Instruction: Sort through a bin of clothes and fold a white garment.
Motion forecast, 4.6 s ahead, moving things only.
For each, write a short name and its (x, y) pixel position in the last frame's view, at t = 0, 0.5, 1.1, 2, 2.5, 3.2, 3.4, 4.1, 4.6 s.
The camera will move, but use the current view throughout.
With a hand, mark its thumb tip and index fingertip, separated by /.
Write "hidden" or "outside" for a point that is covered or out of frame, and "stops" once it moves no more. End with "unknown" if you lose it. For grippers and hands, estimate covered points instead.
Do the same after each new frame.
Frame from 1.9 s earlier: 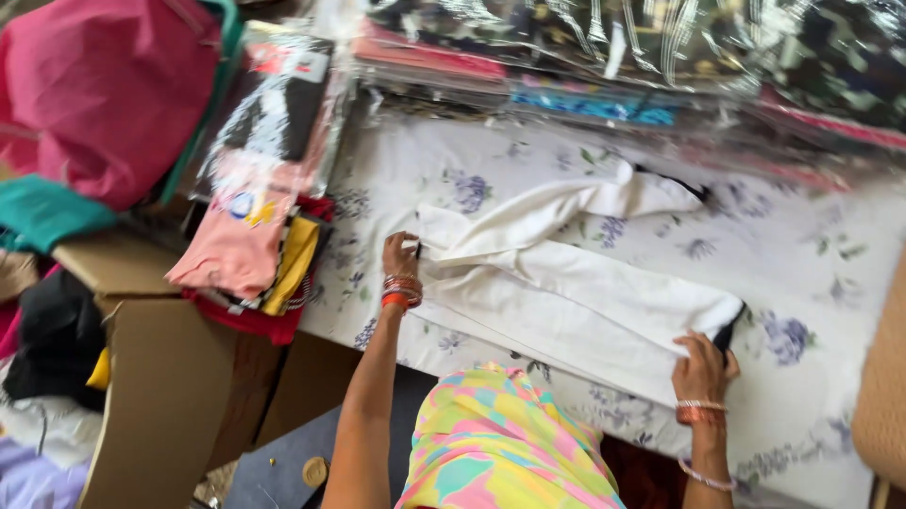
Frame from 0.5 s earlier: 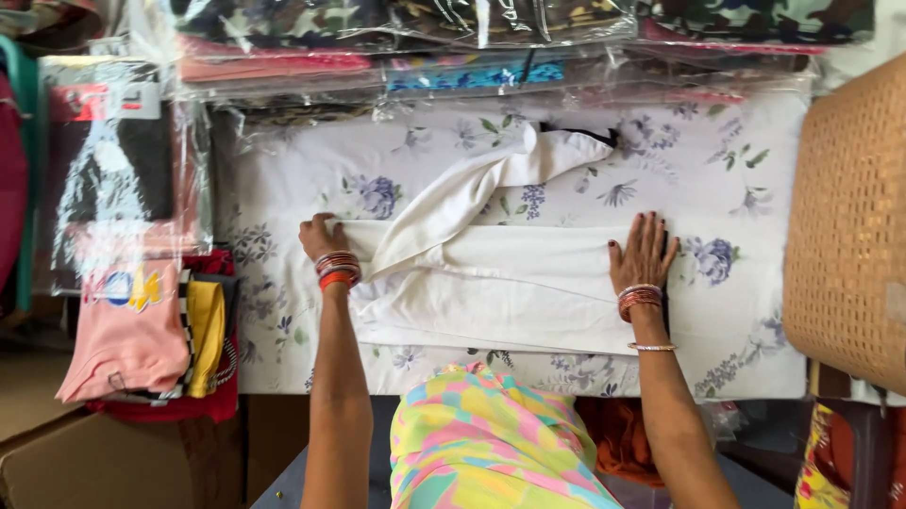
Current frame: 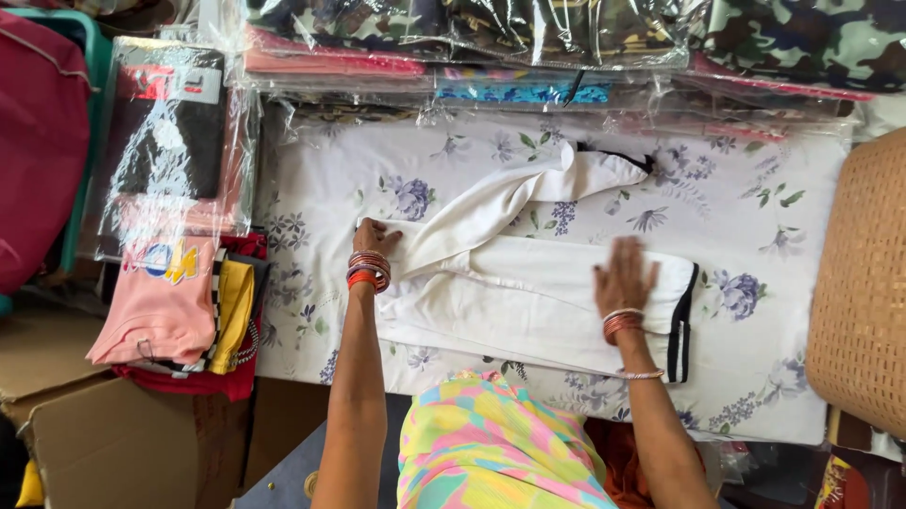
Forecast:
left hand: (397, 233)/(379, 229) (407, 240)/(380, 225) (406, 236)/(379, 223) (417, 249)/(383, 228) (409, 235)/(392, 221) (378, 267)/(398, 246) (383, 264)/(399, 241) (425, 300)/(442, 267) (421, 306)/(423, 299)
right hand: (591, 265)/(615, 236) (587, 188)/(599, 151) (595, 303)/(595, 290) (613, 268)/(631, 238) (596, 277)/(622, 246) (620, 303)/(610, 302) (650, 312)/(642, 306) (657, 356)/(669, 322) (631, 433)/(621, 395)

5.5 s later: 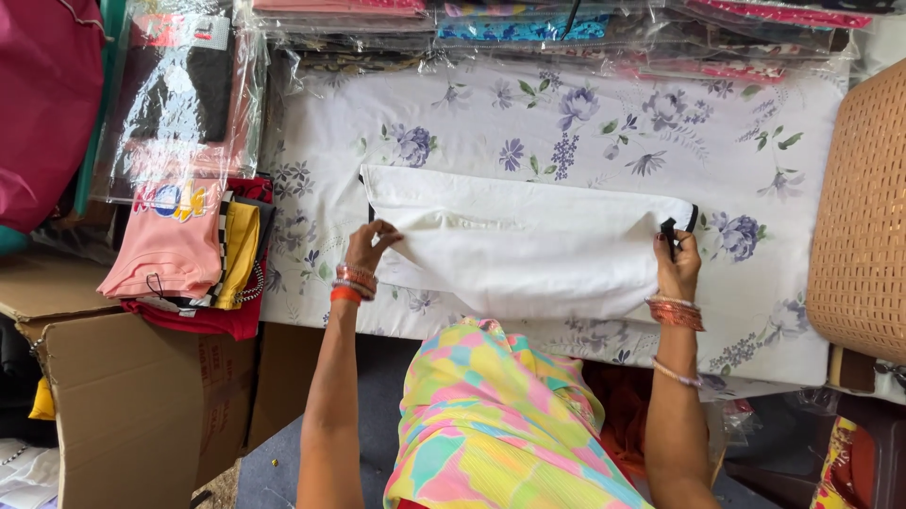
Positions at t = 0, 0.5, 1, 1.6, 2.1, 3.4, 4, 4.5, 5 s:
white shirt with black trim: (527, 243) (520, 239) (517, 246) (520, 241) (524, 242) (520, 236) (518, 232) (516, 233) (508, 242)
left hand: (401, 236)/(395, 230) (415, 182)/(402, 186) (423, 190)/(406, 182) (418, 224)/(414, 200) (489, 230)/(466, 196) (506, 250)/(502, 214) (435, 221)/(423, 192) (475, 243)/(458, 211) (502, 248)/(488, 220)
right hand: (655, 237)/(660, 235) (644, 220)/(655, 224) (632, 261)/(664, 246) (632, 273)/(660, 250) (571, 259)/(599, 230) (524, 264)/(547, 228) (621, 255)/(659, 229) (630, 256)/(702, 249) (630, 259)/(653, 262)

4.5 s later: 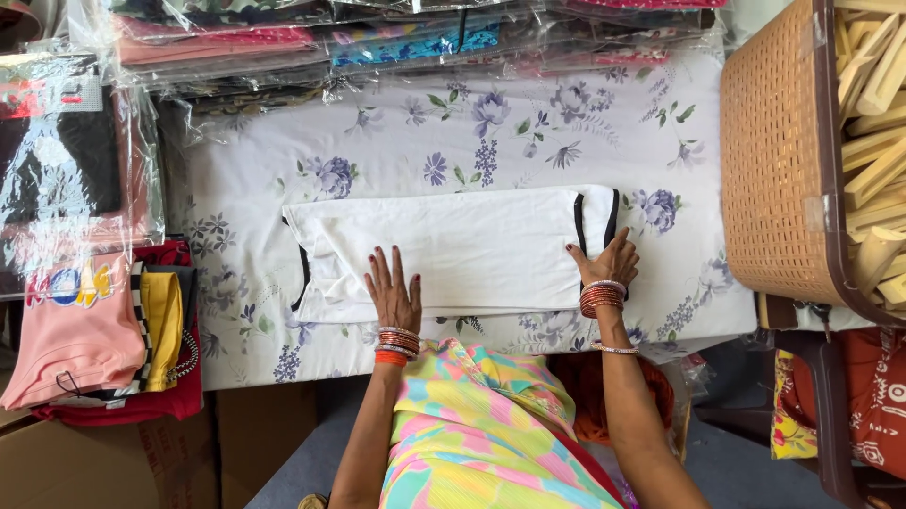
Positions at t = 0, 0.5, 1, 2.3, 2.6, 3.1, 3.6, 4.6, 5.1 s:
white shirt with black trim: (456, 253) (450, 263) (451, 262) (373, 243) (388, 246) (372, 251) (477, 256) stops
left hand: (416, 274)/(392, 246) (443, 273)/(425, 248) (435, 266)/(445, 252) (444, 323)/(444, 322) (474, 318)/(469, 283) (453, 305)/(458, 287) (531, 313)/(533, 291) (425, 313)/(410, 302) (414, 311)/(393, 290)
right hand: (568, 249)/(630, 229) (569, 253)/(590, 249) (559, 249)/(560, 235) (340, 250)/(333, 217) (446, 204)/(474, 175) (422, 240)/(445, 196) (557, 232)/(584, 198) (425, 222)/(419, 210) (415, 222)/(404, 201)

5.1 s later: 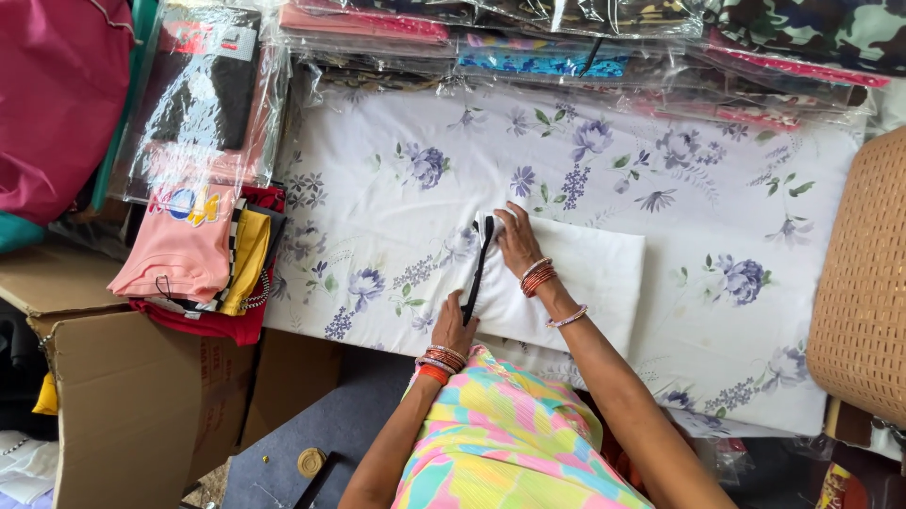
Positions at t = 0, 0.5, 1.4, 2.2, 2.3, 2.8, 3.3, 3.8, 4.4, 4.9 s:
white shirt with black trim: (556, 286) (560, 285) (564, 284) (561, 286) (564, 286) (557, 281) (552, 281) (563, 274) (545, 301) (546, 297)
left hand: (477, 319)/(463, 292) (560, 295)/(555, 254) (534, 247)/(520, 211) (529, 245)/(518, 213) (526, 243)/(518, 211) (526, 331)/(540, 291) (464, 325)/(499, 314) (500, 288)/(524, 277) (487, 232)/(495, 218) (509, 242)/(513, 214)
right hand: (502, 235)/(498, 212) (570, 271)/(567, 243) (662, 246)/(654, 242) (607, 259)/(643, 236) (614, 257)/(654, 235) (580, 292)/(614, 264) (578, 357)/(611, 324) (608, 352)/(622, 324) (631, 280)/(631, 292) (604, 273)/(629, 255)

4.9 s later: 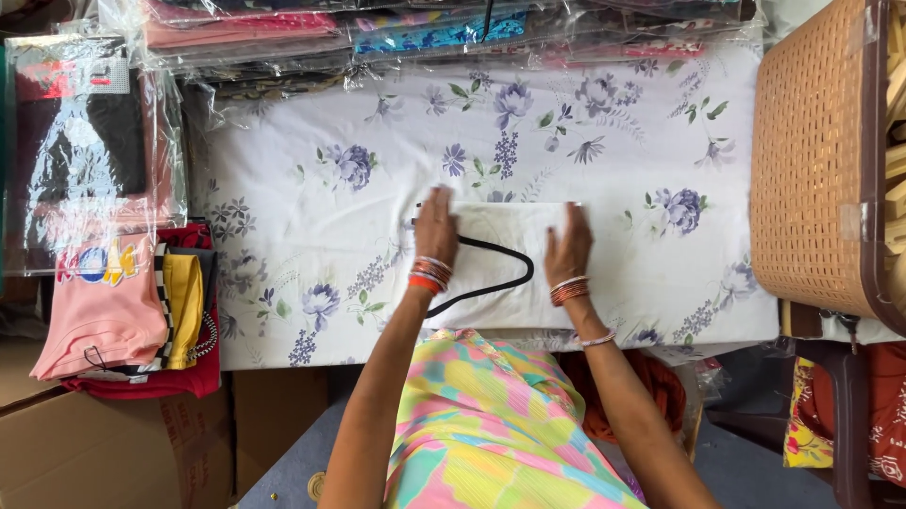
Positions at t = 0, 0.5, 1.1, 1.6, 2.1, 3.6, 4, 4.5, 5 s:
white shirt with black trim: (501, 264) (502, 264) (499, 255) (498, 252) (496, 251) (514, 278) (516, 254) (520, 244) (531, 241)
left hand: (452, 220)/(449, 191) (457, 217)/(450, 187) (463, 289)/(474, 262) (464, 278)/(460, 242) (480, 300)/(489, 268) (464, 232)/(453, 202) (449, 250)/(423, 234) (462, 252)/(448, 249) (459, 255)/(441, 244)
right hand: (549, 228)/(568, 204) (544, 222)/(563, 189) (519, 290)/(537, 251) (506, 303)/(523, 261) (475, 327)/(464, 298) (563, 218)/(587, 185) (572, 229)/(598, 199) (571, 244)/(605, 208) (592, 226)/(597, 197)

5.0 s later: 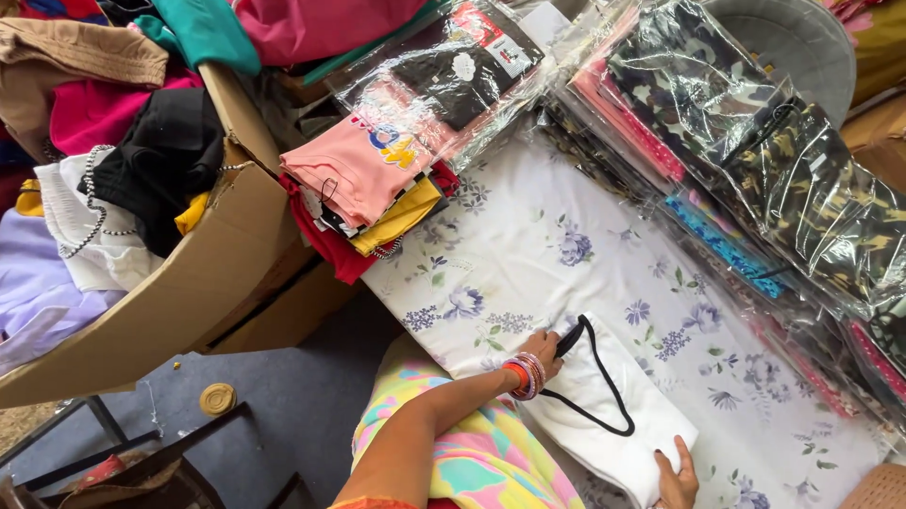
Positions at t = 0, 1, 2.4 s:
white shirt with black trim: (609, 410) (606, 362) (489, 144)
left hand: (560, 362)/(554, 340) (508, 304)/(547, 340) (466, 190)/(456, 166)
right hand: (654, 450)/(674, 435) (636, 383)/(660, 334) (541, 98)/(536, 75)

